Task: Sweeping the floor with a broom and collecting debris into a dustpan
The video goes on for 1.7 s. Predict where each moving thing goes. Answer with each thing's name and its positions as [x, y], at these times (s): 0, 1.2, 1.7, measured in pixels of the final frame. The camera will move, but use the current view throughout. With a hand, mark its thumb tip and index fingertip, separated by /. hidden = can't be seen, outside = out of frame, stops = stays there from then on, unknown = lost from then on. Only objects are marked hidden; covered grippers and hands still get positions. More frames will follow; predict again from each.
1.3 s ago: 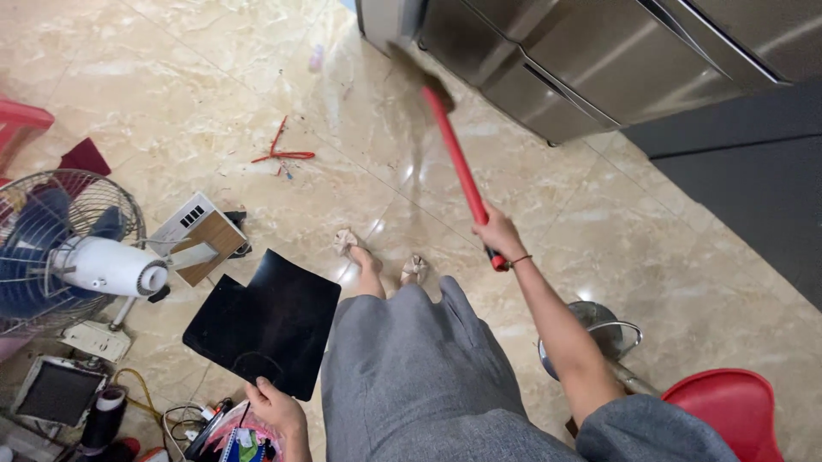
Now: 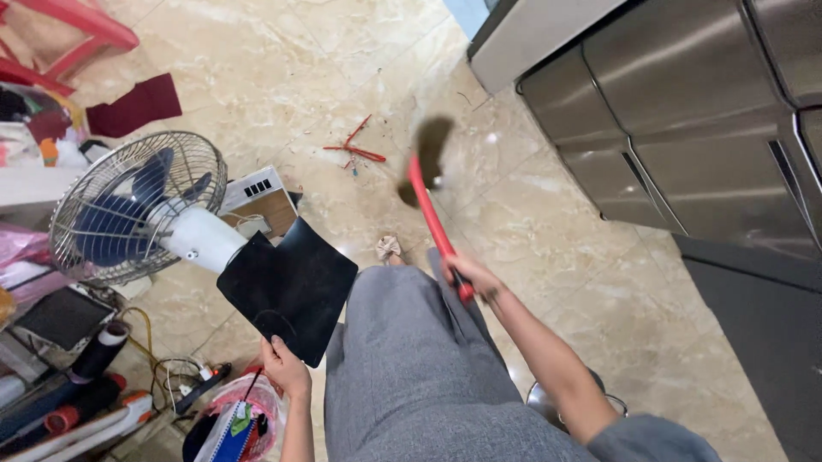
red-handled broom: [429, 205] [460, 39] [377, 20]
flat black dustpan sheet: [289, 289] [325, 237] [364, 279]
left hand: [273, 339]/[268, 328] [336, 284]/[342, 285] [392, 316]/[405, 319]
right hand: [443, 261]/[446, 268] [543, 123]/[532, 92] [433, 54]/[424, 48]

